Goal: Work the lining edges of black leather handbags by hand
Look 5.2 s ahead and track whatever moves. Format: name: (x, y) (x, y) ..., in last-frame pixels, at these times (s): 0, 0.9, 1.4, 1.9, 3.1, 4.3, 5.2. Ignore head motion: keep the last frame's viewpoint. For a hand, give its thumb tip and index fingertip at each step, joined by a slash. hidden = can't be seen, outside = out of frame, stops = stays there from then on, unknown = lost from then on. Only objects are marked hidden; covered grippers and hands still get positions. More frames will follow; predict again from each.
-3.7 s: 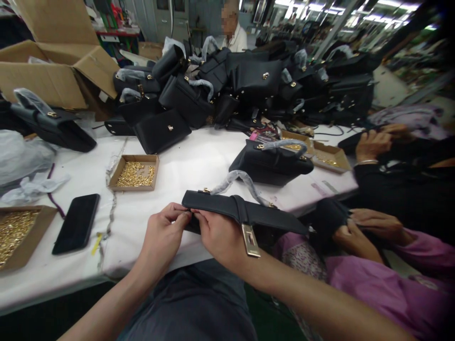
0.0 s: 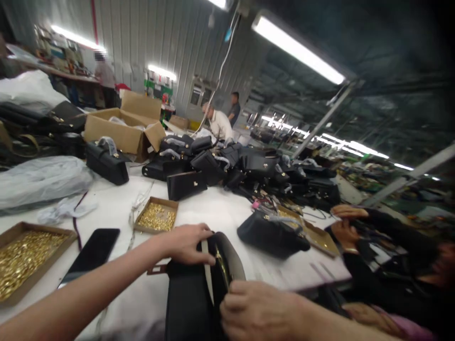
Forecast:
black leather handbag with beige lining and gold clasp: (200, 289) (226, 310) (225, 320) outside outside outside outside
left hand: (214, 263)/(213, 239) (211, 262)/(192, 275) (207, 270)/(188, 285) outside outside outside outside
right hand: (233, 331)/(235, 336) (263, 292)/(247, 299) (259, 306)/(249, 291) (222, 335)/(201, 318) outside outside outside

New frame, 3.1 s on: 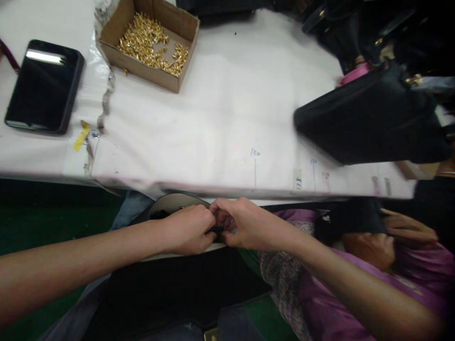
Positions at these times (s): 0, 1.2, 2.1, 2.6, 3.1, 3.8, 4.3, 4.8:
black leather handbag with beige lining and gold clasp: (188, 265) (186, 252) (188, 247) (191, 235) (191, 254) (192, 260) (192, 275) (193, 270)
left hand: (212, 233)/(206, 235) (212, 228)/(206, 227) (214, 224)/(208, 227) (217, 233)/(207, 238) (224, 242)/(216, 248) (225, 246)/(220, 245) stops
right hand: (231, 234)/(217, 226) (228, 230)/(212, 211) (231, 231)/(215, 215) (231, 235)/(217, 219) (236, 241)/(221, 228) (242, 245)/(227, 234) (246, 249)/(229, 236) (242, 248)/(226, 235)

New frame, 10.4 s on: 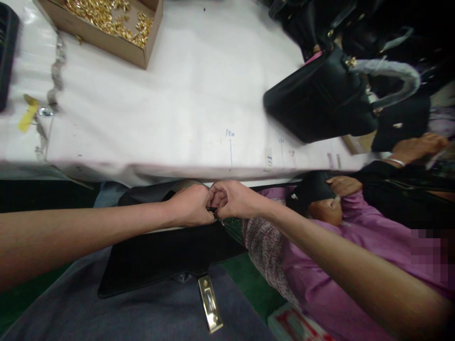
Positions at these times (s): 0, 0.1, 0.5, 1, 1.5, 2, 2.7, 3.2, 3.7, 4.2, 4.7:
black leather handbag with beige lining and gold clasp: (178, 240) (178, 239) (178, 236) (177, 239) (175, 238) (174, 234) (168, 233) (170, 236) stops

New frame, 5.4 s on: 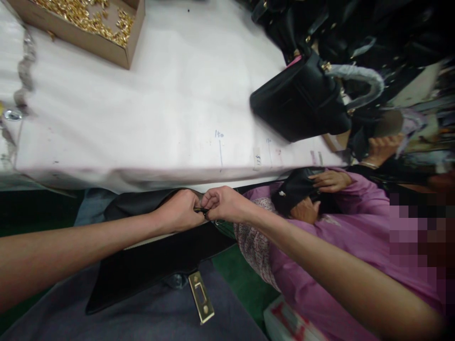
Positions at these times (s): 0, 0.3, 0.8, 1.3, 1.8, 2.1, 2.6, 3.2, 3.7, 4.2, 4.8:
black leather handbag with beige lining and gold clasp: (165, 246) (163, 245) (165, 247) (158, 247) (159, 243) (161, 239) (162, 224) (163, 229) (159, 271) (200, 302) (199, 272)
left hand: (206, 216)/(192, 218) (204, 216)/(192, 218) (202, 217)/(192, 216) (191, 213)/(189, 214) (199, 210)/(189, 216) (198, 207)/(186, 213) (193, 210)/(186, 209) (162, 273)/(179, 237) (155, 321)/(154, 261) (177, 292)/(199, 296) (187, 272)/(196, 288)
right hand: (210, 219)/(203, 208) (210, 218)/(203, 210) (209, 217)/(203, 210) (212, 219)/(201, 211) (206, 221)/(198, 212) (208, 218)/(195, 208) (213, 219)/(196, 203) (212, 219)/(207, 206) (203, 256)/(186, 244) (236, 323)/(222, 288) (197, 305)/(180, 305)

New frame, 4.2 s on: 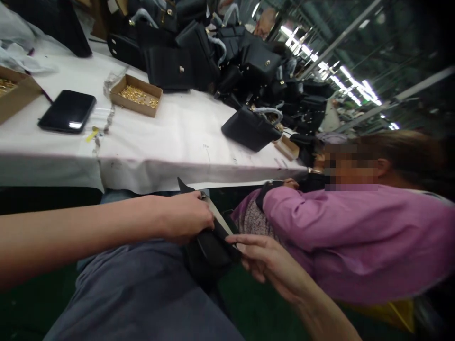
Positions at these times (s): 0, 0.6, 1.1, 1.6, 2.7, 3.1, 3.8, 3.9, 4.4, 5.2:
black leather handbag with beige lining and gold clasp: (210, 244) (205, 204) (183, 193) (165, 212) (174, 198) (174, 201) (172, 207) (175, 206) (177, 205) (179, 207)
left hand: (192, 235)/(208, 237) (198, 194)/(205, 210) (173, 171)/(181, 181) (163, 253)/(165, 205) (152, 209)/(161, 212) (148, 221)/(156, 223) (145, 227)/(149, 232) (144, 228)/(148, 235) (150, 230)/(160, 230) (157, 236)/(165, 228)
right hand: (239, 248)/(227, 241) (207, 235)/(195, 238) (189, 221)/(186, 223) (169, 218)/(171, 229) (170, 217)/(162, 217) (165, 223)/(158, 224) (160, 227)/(155, 228) (160, 227)/(154, 226) (171, 232)/(161, 222) (174, 222)/(166, 225)

